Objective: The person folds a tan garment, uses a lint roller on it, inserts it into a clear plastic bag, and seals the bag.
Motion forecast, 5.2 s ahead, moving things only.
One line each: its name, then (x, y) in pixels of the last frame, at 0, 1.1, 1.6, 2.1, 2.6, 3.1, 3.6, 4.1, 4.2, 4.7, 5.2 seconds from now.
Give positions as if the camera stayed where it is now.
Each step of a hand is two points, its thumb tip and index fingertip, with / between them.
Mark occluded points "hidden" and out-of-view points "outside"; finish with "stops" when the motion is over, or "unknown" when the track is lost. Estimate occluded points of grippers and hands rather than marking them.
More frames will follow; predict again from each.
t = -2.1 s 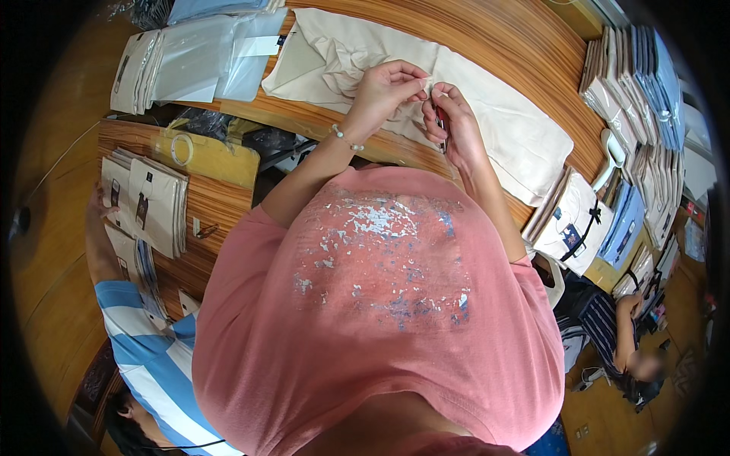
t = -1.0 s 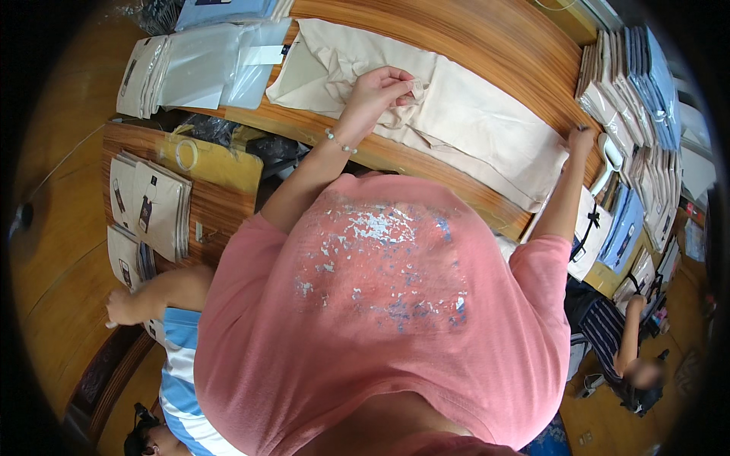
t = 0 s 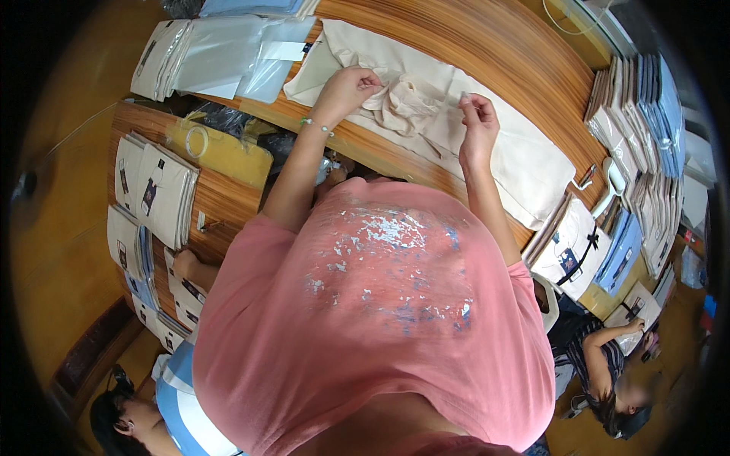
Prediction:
left hand: (380, 90)/(377, 82) (385, 75)/(381, 71) (394, 90)/(393, 82) (397, 92)/(400, 78) (397, 87)/(397, 79) (400, 85)/(401, 77) (404, 87)/(401, 84) stops
right hand: (464, 99)/(466, 97) (402, 74)/(403, 74) (403, 84)/(402, 82) (405, 88)/(401, 87) (402, 90)/(401, 85) (411, 84)/(407, 83) (414, 86)/(411, 83) (413, 85)/(412, 84) (415, 86)/(414, 82) stops

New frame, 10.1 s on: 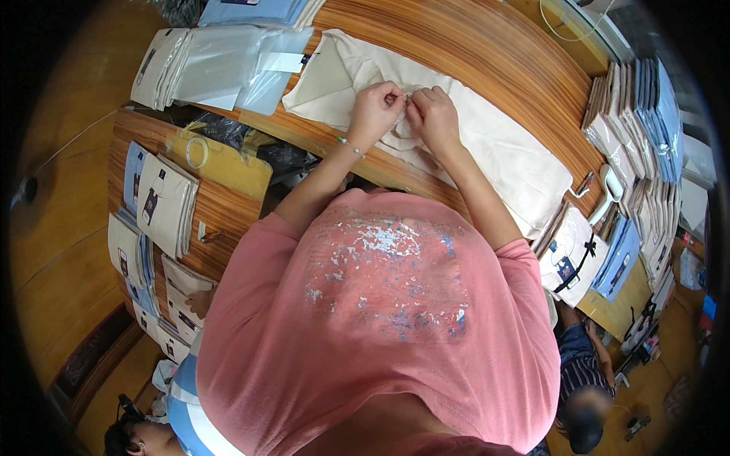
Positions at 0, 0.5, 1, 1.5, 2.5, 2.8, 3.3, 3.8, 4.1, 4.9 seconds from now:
tan garment: (441, 120) (442, 119) (442, 119) (443, 120) (443, 120) (441, 123) (435, 121) (435, 120) (425, 117) (439, 126)
left hand: (403, 97)/(401, 95) (407, 90)/(405, 86) (406, 96)/(406, 91) (405, 98)/(401, 94) (401, 99)/(397, 92) (403, 81)/(401, 81) (389, 61)/(366, 61) (349, 65)/(341, 55) (342, 65)/(341, 53) (370, 50)/(369, 38)
right hand: (411, 105)/(415, 104) (414, 97)/(418, 98) (413, 99)/(416, 100) (418, 103)/(421, 104) (410, 103)/(414, 97) (419, 131)/(422, 116) (483, 115)/(489, 107) (489, 129)/(495, 115) (540, 139)/(548, 128) (515, 153)/(520, 136)

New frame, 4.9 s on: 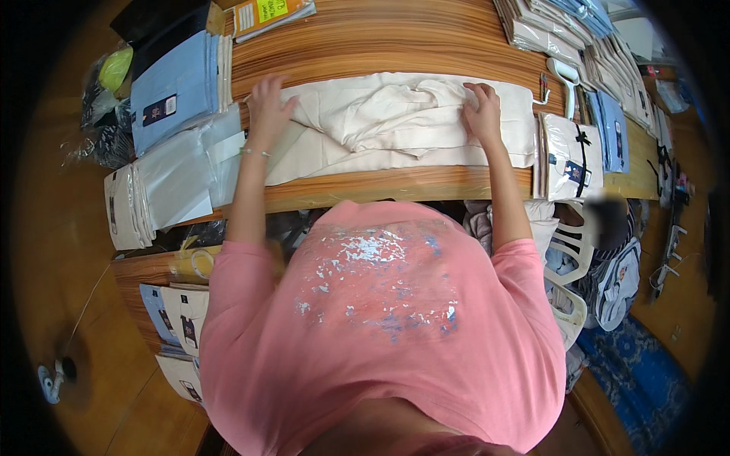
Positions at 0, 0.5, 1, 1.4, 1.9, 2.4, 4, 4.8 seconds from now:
tan garment: (394, 121) (403, 118) (398, 123) (394, 122) (394, 122) (394, 122) (379, 126) (358, 124)
white lint roller: (566, 80) (566, 80) (572, 77) (430, 106) (443, 111) (568, 81) stops
left hand: (295, 93)/(287, 84) (418, 147)/(421, 140) (395, 124)/(403, 113) (413, 144)/(391, 101) (416, 145)/(393, 99) (458, 113)/(448, 82) (444, 100)/(441, 96) (470, 159)/(453, 125)
right hand: (470, 102)/(465, 85) (527, 97)/(528, 90) (574, 89)/(576, 91) (456, 107)/(454, 93) (462, 110)/(464, 98) (575, 95)/(575, 95) (484, 116)/(467, 103) (466, 95)/(443, 98)

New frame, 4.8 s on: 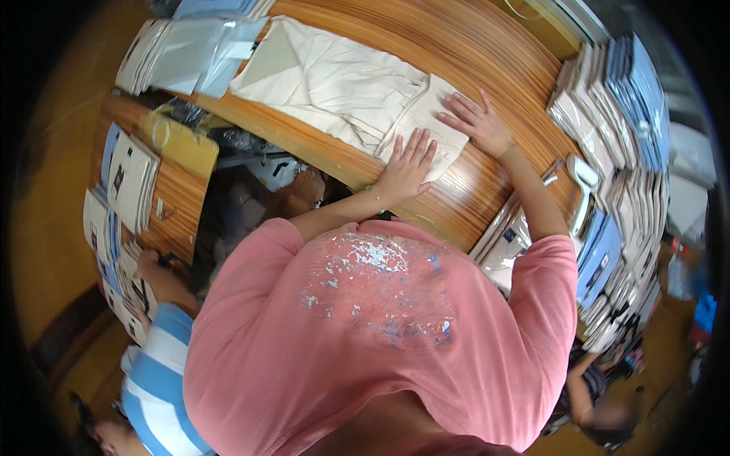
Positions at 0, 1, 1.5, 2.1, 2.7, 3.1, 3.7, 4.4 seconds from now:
tan garment: (359, 97) (403, 117) (398, 118) (396, 118) (395, 117) (394, 115) (393, 109) (389, 104)
left hand: (430, 184)/(433, 142) (344, 81)/(340, 73) (336, 72)/(334, 64) (335, 66)/(339, 69) (331, 59)/(340, 64) (335, 63)/(328, 66) (370, 83)/(359, 61) (351, 57)/(348, 56)
right hand: (466, 125)/(440, 112) (442, 75)/(447, 76) (436, 73)/(445, 75) (425, 52)/(422, 56) (428, 55)/(425, 54) (426, 54)/(425, 52) (423, 53)/(422, 53) (419, 50)/(423, 56)

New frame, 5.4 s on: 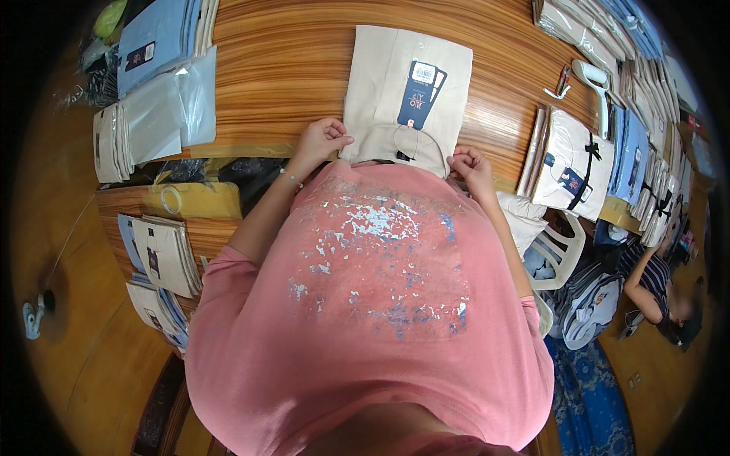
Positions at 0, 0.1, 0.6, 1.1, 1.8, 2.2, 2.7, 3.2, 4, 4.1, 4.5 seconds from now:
thread snips: (562, 81) (562, 81) (562, 81) (558, 66) (408, 132) (383, 112) (380, 108) (427, 96) (525, 103) stops
left hand: (351, 140)/(344, 134) (349, 137)/(340, 132) (346, 146)/(339, 132) (363, 131)/(359, 126) (366, 140)/(367, 139) (337, 115)/(345, 115) (347, 120)/(350, 120) (318, 172)/(314, 170) (351, 129)/(345, 110) (365, 124)/(362, 107) (243, 76)/(230, 64)
right hand: (450, 158)/(451, 153) (445, 163)/(447, 159) (474, 142)/(481, 133) (551, 66)/(561, 65) (412, 138)/(418, 124) (382, 119)/(391, 105) (380, 114)/(387, 101) (416, 97)/(426, 90) (447, 161)/(456, 151) (463, 134)/(474, 123) (472, 84)/(477, 71)

